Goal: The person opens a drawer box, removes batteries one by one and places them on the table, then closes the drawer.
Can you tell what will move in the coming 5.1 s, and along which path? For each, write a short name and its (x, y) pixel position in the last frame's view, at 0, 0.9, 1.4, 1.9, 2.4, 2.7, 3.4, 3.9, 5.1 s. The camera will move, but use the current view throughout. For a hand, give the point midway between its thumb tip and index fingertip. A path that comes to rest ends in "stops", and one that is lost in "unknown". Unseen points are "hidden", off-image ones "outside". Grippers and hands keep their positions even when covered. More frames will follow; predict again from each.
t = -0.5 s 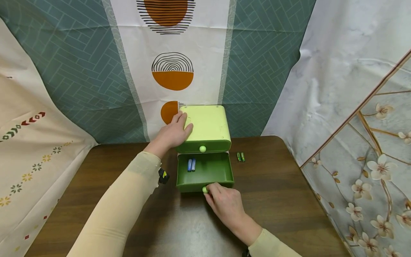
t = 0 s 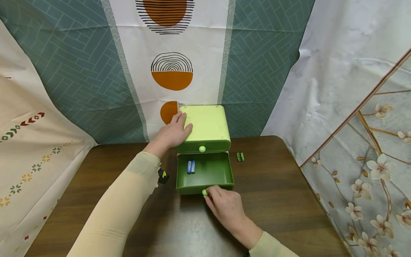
right hand: (204, 195) (203, 196) (203, 194) (205, 184) (202, 175) (199, 171) (196, 170) (195, 169) (192, 171)

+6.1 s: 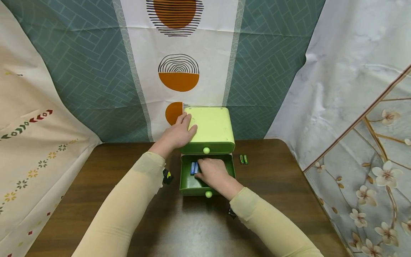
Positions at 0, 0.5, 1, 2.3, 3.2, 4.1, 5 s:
blue battery: (196, 168) (196, 168) (196, 169) (202, 172) (210, 171) (229, 170) (247, 169)
right hand: (196, 174) (196, 174) (196, 175) (200, 175) (208, 175) (227, 173) (246, 171)

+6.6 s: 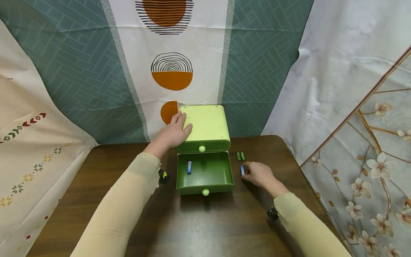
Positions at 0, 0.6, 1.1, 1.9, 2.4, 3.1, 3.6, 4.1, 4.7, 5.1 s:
right hand: (241, 173) (239, 172) (238, 172) (239, 173) (240, 173) (241, 175) (241, 173) (240, 169) (238, 164) (231, 165)

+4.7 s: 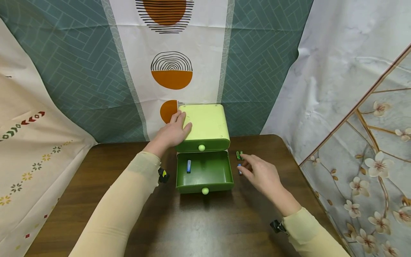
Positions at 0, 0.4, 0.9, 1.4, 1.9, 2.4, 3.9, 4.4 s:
right hand: (237, 163) (230, 164) (216, 167) (203, 168) (198, 168) (193, 169) (187, 169) (187, 170)

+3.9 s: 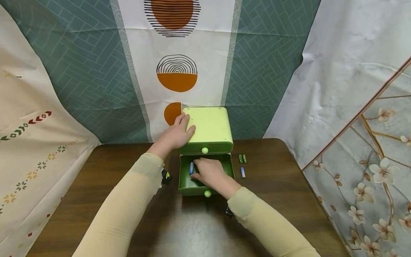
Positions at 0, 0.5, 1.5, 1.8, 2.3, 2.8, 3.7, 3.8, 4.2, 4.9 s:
blue battery: (191, 168) (191, 169) (191, 170) (192, 170) (192, 170) (195, 171) (202, 171) (203, 171) (206, 170) (214, 169)
right hand: (190, 171) (190, 172) (191, 174) (190, 174) (191, 174) (193, 175) (200, 173) (200, 173) (203, 173) (211, 172)

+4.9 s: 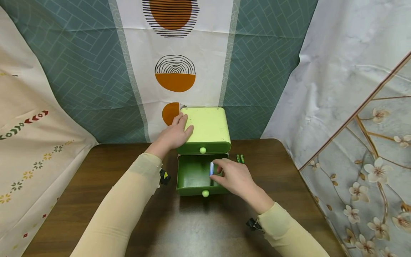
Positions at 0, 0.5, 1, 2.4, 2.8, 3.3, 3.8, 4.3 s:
blue battery: (212, 169) (219, 168) (223, 168) (241, 166) (245, 166) (247, 169) stops
right hand: (209, 172) (217, 171) (222, 171) (240, 169) (244, 169) (246, 172) stops

